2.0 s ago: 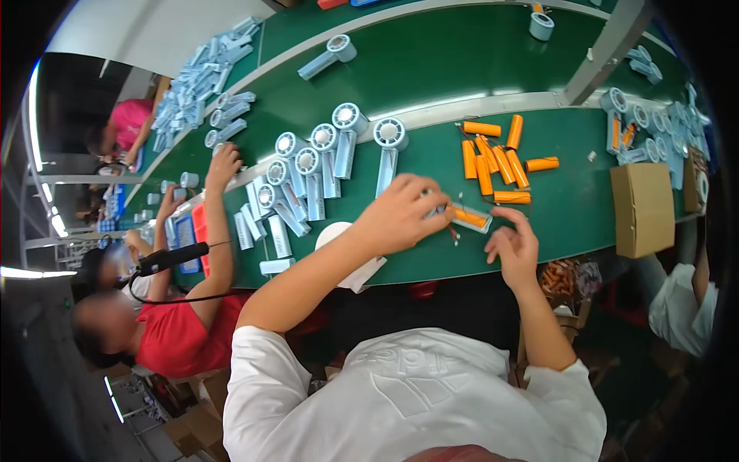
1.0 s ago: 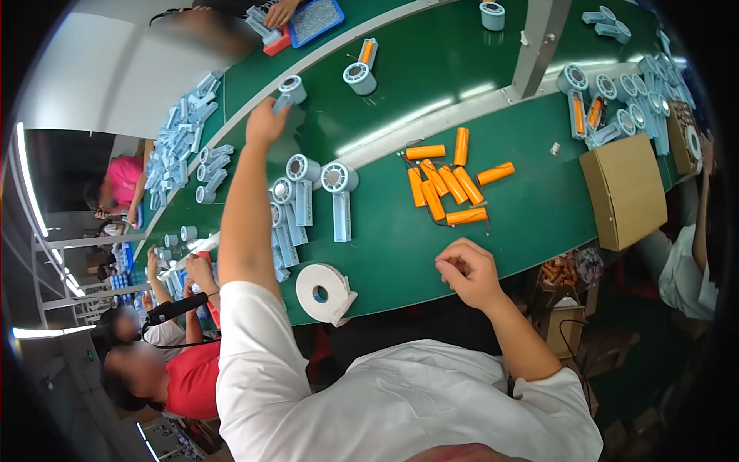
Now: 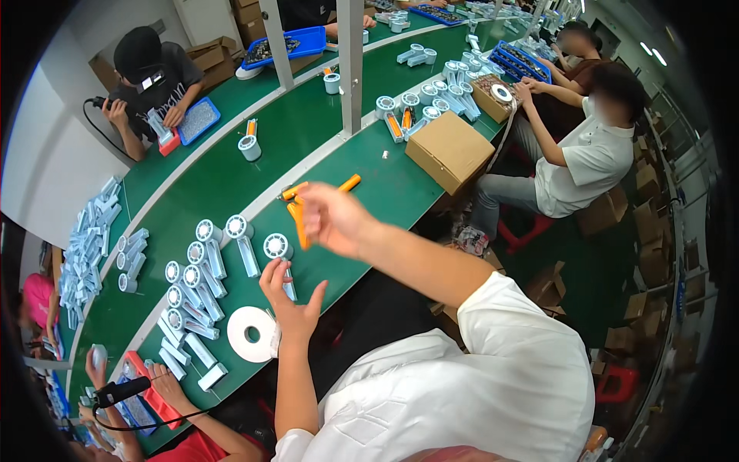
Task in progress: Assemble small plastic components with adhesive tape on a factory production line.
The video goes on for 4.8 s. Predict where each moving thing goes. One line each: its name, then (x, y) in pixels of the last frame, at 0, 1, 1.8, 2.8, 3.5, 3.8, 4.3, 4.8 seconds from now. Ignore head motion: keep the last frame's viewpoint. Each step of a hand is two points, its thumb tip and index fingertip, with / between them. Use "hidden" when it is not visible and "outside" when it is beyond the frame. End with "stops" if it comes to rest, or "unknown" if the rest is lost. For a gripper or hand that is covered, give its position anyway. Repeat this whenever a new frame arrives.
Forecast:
light blue handheld fan housing: (279, 259) (270, 273) (270, 273) (270, 273) (270, 273) (270, 273) (270, 273) (279, 266)
white foam tape roll: (252, 334) (252, 334) (247, 341) (251, 334) (274, 335) (273, 327) (251, 337) (250, 338)
orange cylindrical battery: (319, 214) (313, 332) (317, 310) (300, 353) (291, 309) (275, 297) (337, 219) (357, 250)
left hand: (317, 284)/(288, 262) (331, 335)/(320, 312) (270, 359)/(253, 344) (286, 341)/(261, 337) (308, 354)/(287, 344) (309, 331)/(288, 328) (274, 338)/(254, 336) (273, 274)/(281, 269)
right hand: (303, 195)/(302, 194) (340, 337)/(307, 309) (322, 316)/(308, 288) (312, 361)/(286, 337) (306, 321)/(280, 299) (279, 306)/(281, 281) (338, 223)/(341, 203) (359, 255)/(357, 231)

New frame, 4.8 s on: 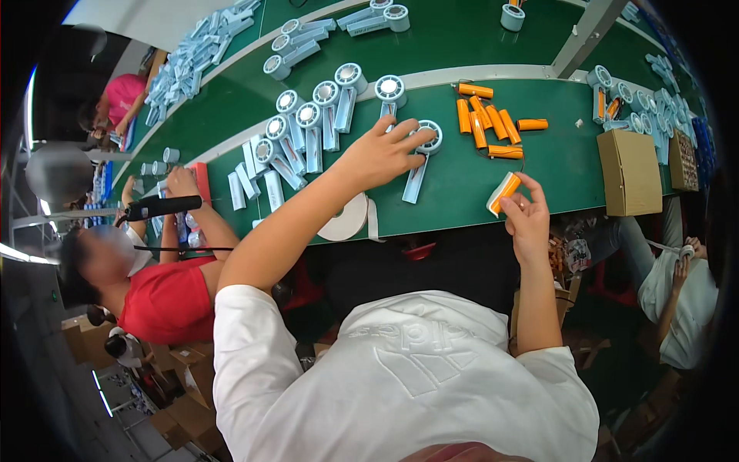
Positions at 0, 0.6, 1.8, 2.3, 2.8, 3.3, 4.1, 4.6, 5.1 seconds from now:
light blue handheld fan housing: (421, 156) (451, 181) (455, 181) (452, 187) (437, 182) (437, 182) (430, 176) (515, 32) (540, 34)
orange cylindrical battery: (505, 194) (497, 195) (469, 188) (465, 194) (458, 192) (458, 192) (445, 188) hidden hidden
bunch of orange batteries: (499, 121) (499, 121) (499, 121) (499, 121) (498, 129) (516, 118) (527, 110) stops
left hand: (404, 156)/(416, 156) (439, 187)/(438, 184) (445, 187)/(454, 185) (455, 194)/(461, 171) (492, 147)/(506, 107) (484, 93)/(472, 74) (379, 190)/(382, 185) (336, 220)/(327, 212) (347, 227)/(333, 215)
right hand: (502, 200)/(515, 175) (491, 203)/(509, 181) (482, 196)/(480, 178) (478, 196)/(479, 194) (487, 149)/(502, 106) (496, 155)/(518, 106) (439, 199)/(451, 181) (518, 44)/(532, 44) (404, 37)/(390, 23)

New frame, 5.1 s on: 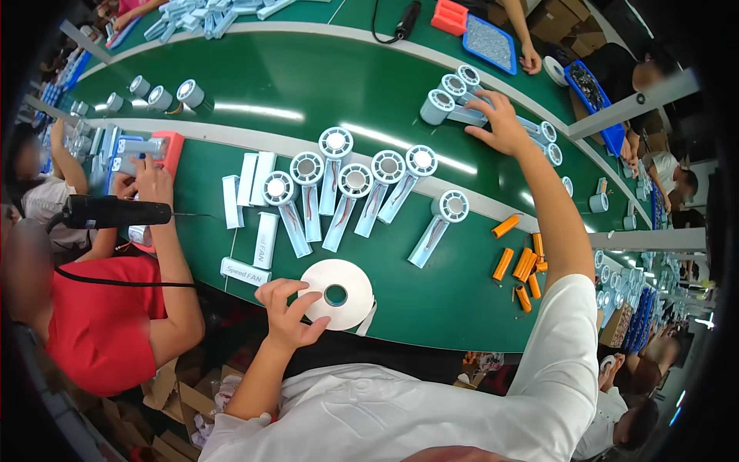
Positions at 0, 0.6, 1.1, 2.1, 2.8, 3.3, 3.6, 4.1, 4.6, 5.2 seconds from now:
white foam tape roll: (335, 295) (335, 295) (335, 295) (335, 295) (335, 295) (335, 295) (335, 295) (342, 292) (354, 319) (352, 311)
orange cylindrical battery: (506, 225) (506, 225) (506, 225) (508, 217) (409, 352) (399, 355) (402, 358) (452, 332) (405, 333) (425, 351)
light blue handheld fan housing: (476, 82) (492, 119) (497, 213) (485, 229) stops
light blue handheld fan housing: (463, 91) (474, 122) (483, 205) (465, 234) stops
light blue handheld fan housing: (450, 111) (455, 134) (465, 202) (437, 236) stops
light blue handheld fan housing: (441, 223) (422, 205) (414, 176) (412, 200) stops
left hand: (337, 314)/(325, 297) (414, 228)/(399, 215) (407, 195)/(387, 188) (417, 355)/(414, 352) (413, 354)/(419, 336) (399, 359)/(405, 342) (400, 363)/(411, 347) (329, 310)/(334, 290) (349, 341)/(348, 325) (361, 335)/(347, 315)
right hand: (470, 132)/(467, 111) (452, 153)/(466, 137) (437, 209)/(453, 209) (501, 220)/(512, 202) (423, 342)/(434, 325) (417, 356)/(420, 344) (400, 364)/(405, 348) (454, 335)/(465, 309) (404, 338)/(414, 301) (418, 355)/(431, 323)

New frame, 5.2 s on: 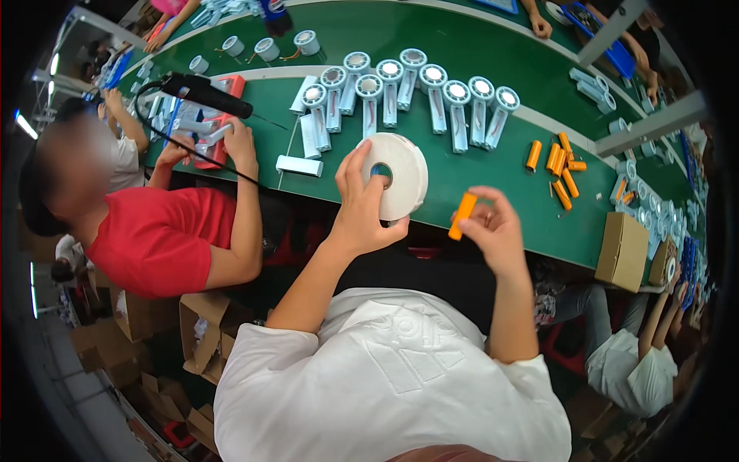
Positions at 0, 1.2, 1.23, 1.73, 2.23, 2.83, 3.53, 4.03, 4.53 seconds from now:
white foam tape roll: (390, 176) (443, 208) (443, 216) (389, 179) stops
orange cylindrical battery: (463, 216) (499, 140) (506, 141) (539, 185) (568, 224) (559, 232) (548, 233) (555, 216) (525, 223)
light blue handheld fan housing: (501, 113) (501, 113) (501, 113) (501, 113) (497, 122) (518, 131) (511, 159) (499, 206) (498, 208)
left hand: (402, 216)/(387, 189) (429, 238)/(430, 212) (426, 241)/(430, 216) (396, 199)/(391, 178) (479, 110)/(492, 112) (492, 117)/(505, 123) (496, 147)/(498, 148) (475, 210)/(475, 209) (478, 210)/(480, 211)
right hand: (458, 229)/(467, 193) (480, 145)/(505, 138) (487, 145)/(511, 139) (532, 188)/(528, 175) (547, 232)/(545, 213) (544, 239)/(539, 217) (548, 233)/(547, 214) (542, 227)/(565, 222) (515, 236)/(533, 231)

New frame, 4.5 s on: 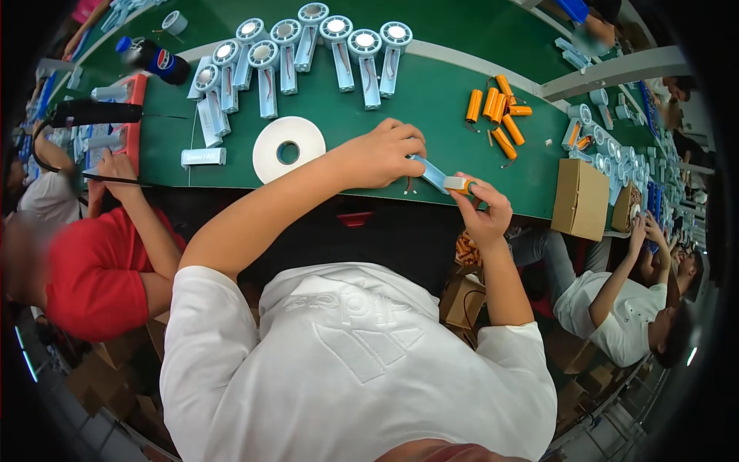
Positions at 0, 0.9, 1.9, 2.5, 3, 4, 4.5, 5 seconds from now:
orange cylindrical battery: (458, 185) hidden (436, 171) (465, 7) stops
orange cylindrical battery: (473, 105) (473, 105) (473, 105) (473, 105) (463, 106) (353, 205) (343, 209) (373, 201)
light blue handheld fan housing: (424, 169) (423, 162) (417, 157) outside stops
left hand: (406, 168)/(408, 169) (407, 168)/(412, 165) (401, 180)/(412, 164) (297, 160)/(284, 134) (297, 173)/(284, 152) (365, 209)/(364, 185) (359, 213)/(362, 188) (327, 199)/(331, 170)
right hand: (453, 193)/(473, 188) (438, 187)/(432, 164) (436, 180)/(440, 165) (471, 27)/(476, 21) (463, 106)/(470, 93) (378, 188)/(367, 163) (375, 221)/(366, 194) (376, 202)/(392, 176)

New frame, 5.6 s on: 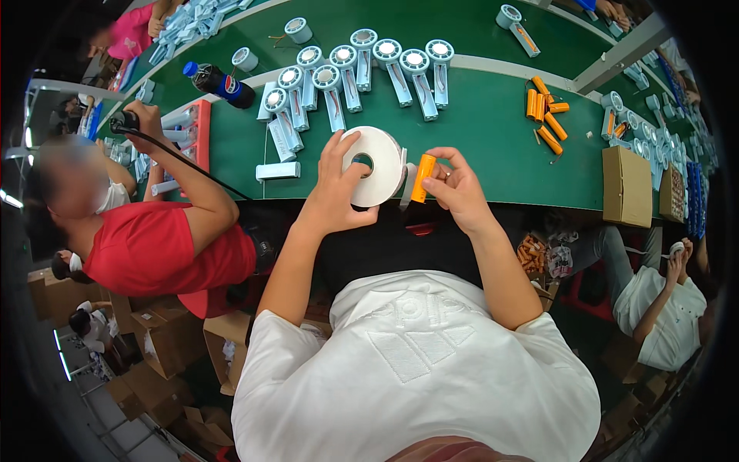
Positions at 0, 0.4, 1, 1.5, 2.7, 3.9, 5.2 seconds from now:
white foam tape roll: (369, 166) (363, 151) (390, 178) (390, 162) (354, 163) stops
orange cylindrical battery: (423, 178) (401, 202) (437, 181) (440, 154) (516, 169) (522, 170) (479, 165)
light blue handheld fan housing: (440, 67) (440, 67) (440, 67) (440, 67) (456, 69) (472, 161) (470, 162)
left hand: (372, 201)/(369, 175) (389, 184)/(369, 161) (400, 213)/(388, 185) (422, 194)/(402, 171) (434, 71)/(445, 73) (462, 160)/(461, 159) (463, 161)/(466, 160)
right hand: (426, 183)/(430, 154) (407, 211)/(407, 177) (444, 189)/(440, 152) (423, 166)/(462, 140) (512, 179)/(518, 150) (514, 185)/(541, 162) (497, 170)/(486, 149)

